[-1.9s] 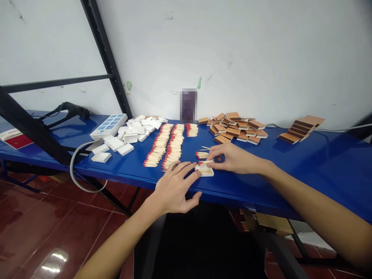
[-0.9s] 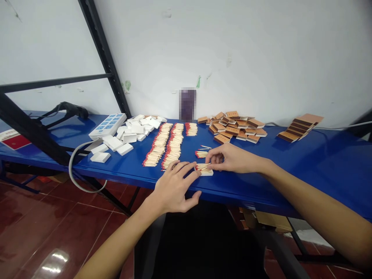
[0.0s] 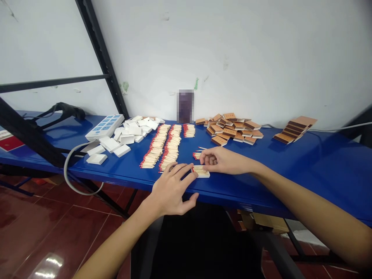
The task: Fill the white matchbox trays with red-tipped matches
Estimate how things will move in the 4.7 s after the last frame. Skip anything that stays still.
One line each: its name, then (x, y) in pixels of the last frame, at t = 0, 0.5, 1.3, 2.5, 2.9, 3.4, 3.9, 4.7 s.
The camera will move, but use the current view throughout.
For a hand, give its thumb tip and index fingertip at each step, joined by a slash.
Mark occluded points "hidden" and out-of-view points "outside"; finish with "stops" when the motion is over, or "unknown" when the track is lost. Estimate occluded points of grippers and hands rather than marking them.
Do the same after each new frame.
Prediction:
right hand: (202, 170)/(203, 167) (200, 169)/(201, 168) (204, 160)/(207, 161) (200, 150)/(205, 154) (203, 145)/(204, 147) (201, 149)/(200, 153) (199, 158)/(197, 156) (199, 157)/(199, 158)

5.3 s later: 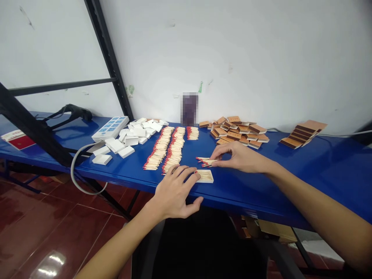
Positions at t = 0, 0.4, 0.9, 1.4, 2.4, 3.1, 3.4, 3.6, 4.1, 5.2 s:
bunch of red-tipped matches: (208, 163) (205, 174) (205, 174) (205, 175) hidden hidden hidden hidden hidden hidden
left hand: (201, 199)/(201, 179) (200, 198)/(202, 174) (200, 198)/(202, 175) (201, 201)/(203, 175) (202, 201)/(206, 173) (200, 197)/(200, 176) (200, 197)/(200, 175) (199, 195)/(198, 180) (196, 193)/(196, 184) (198, 194)/(197, 181)
right hand: (211, 165)/(208, 165) (203, 177)/(201, 177) (212, 177)/(210, 175) (207, 175)/(205, 175) (203, 173)/(206, 172) (206, 166)/(205, 167) (213, 167)/(213, 167) (214, 166)/(216, 168) (208, 167)/(209, 166) (207, 162)/(208, 162)

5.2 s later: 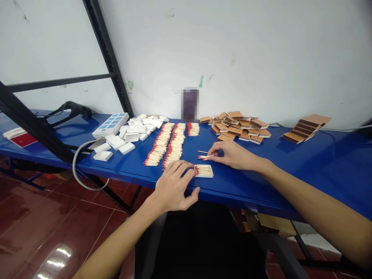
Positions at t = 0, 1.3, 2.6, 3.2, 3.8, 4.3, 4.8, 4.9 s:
few red-tipped matches: (204, 157) (204, 166) (204, 171) (205, 171) hidden hidden hidden hidden
left hand: (198, 188)/(198, 176) (199, 189)/(200, 170) (200, 181)/(203, 171) (203, 175)/(206, 174) (200, 174)/(203, 171) (201, 180)/(201, 173) (201, 180)/(201, 168) (201, 180)/(201, 166)
right hand: (207, 158)/(208, 158) (212, 172)/(214, 171) (207, 173)/(207, 174) (204, 176)/(208, 173) (206, 172)/(210, 176) (210, 158)/(204, 153) (211, 159)/(211, 162) (212, 160)/(213, 163)

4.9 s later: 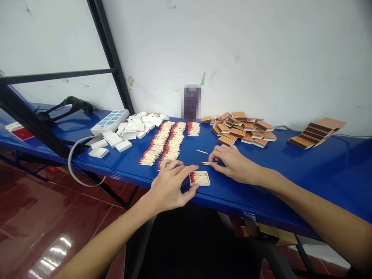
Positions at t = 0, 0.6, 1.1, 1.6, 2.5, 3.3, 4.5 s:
few red-tipped matches: (206, 164) (198, 175) (197, 177) hidden hidden hidden hidden
left hand: (196, 184)/(197, 169) (198, 184)/(192, 177) (198, 184)/(195, 175) (197, 184)/(194, 173) (198, 183)/(193, 171) (198, 183)/(195, 173) (198, 185)/(194, 179)
right hand: (209, 162)/(211, 165) (200, 177)/(203, 181) (199, 178)/(205, 181) (207, 155)/(208, 157) (205, 183)/(194, 178) (200, 179)/(196, 179) (199, 172)/(199, 173)

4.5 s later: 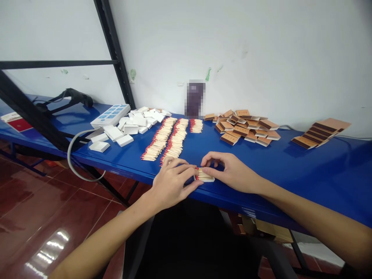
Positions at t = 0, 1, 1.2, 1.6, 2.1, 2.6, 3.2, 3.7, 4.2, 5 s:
white matchbox tray: (204, 175) (204, 174) (203, 173) (200, 171) (200, 171) (197, 176) (198, 172) (191, 176) (190, 172) (198, 174)
orange-brown matchbox sleeve: (231, 137) (230, 137) (223, 149) (220, 164) (216, 166) (208, 174) (210, 170) (204, 173) (202, 171) (214, 173)
left hand: (202, 182)/(198, 176) (201, 180)/(198, 167) (201, 180)/(197, 168) (199, 176)/(196, 163) (200, 178)/(198, 165) (203, 186)/(198, 167) (194, 173)/(194, 175) (195, 180)/(195, 168) (193, 171)/(192, 164) (192, 173)/(194, 160)
right hand: (203, 169)/(203, 169) (223, 148)/(218, 140) (221, 155)/(214, 148) (226, 170)/(213, 159) (222, 174)/(213, 164) (215, 183)/(208, 172) (215, 179)/(210, 167) (214, 182)/(205, 165) (210, 180)/(202, 165) (220, 182)/(214, 163)

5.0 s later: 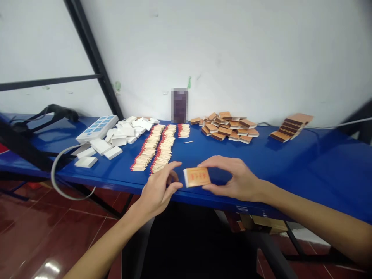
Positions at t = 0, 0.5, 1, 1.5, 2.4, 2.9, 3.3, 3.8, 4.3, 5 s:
orange-brown matchbox sleeve: (198, 177) (282, 131) (280, 130) stops
white matchbox tray: (113, 153) (113, 153) (113, 153) (114, 154) (116, 156) (167, 189) (188, 184) (194, 183) (190, 197) (186, 174)
single red-tipped match: (188, 142) (188, 142) (188, 142) (188, 142) (184, 137) hidden hidden hidden hidden (186, 150)
small pile of red-tipped matches: (184, 130) (184, 130) (184, 130) (184, 130) (184, 130) (184, 133) (184, 133) (183, 138) stops
left hand: (180, 179)/(182, 165) (185, 180)/(187, 180) (184, 180)/(185, 178) (137, 152)/(139, 145) (121, 156)/(118, 156) (168, 187)/(185, 184) (191, 193)/(193, 183) (191, 191)/(192, 182) (185, 204)/(185, 196) (180, 179)/(185, 174)
right hand: (208, 183)/(200, 166) (284, 134)/(287, 132) (279, 134)/(282, 134) (267, 134)/(263, 133) (185, 138)/(184, 139) (183, 119)/(179, 122) (181, 122)/(181, 128) (181, 126)/(183, 135) (188, 145)/(185, 146) (190, 149)/(190, 152)

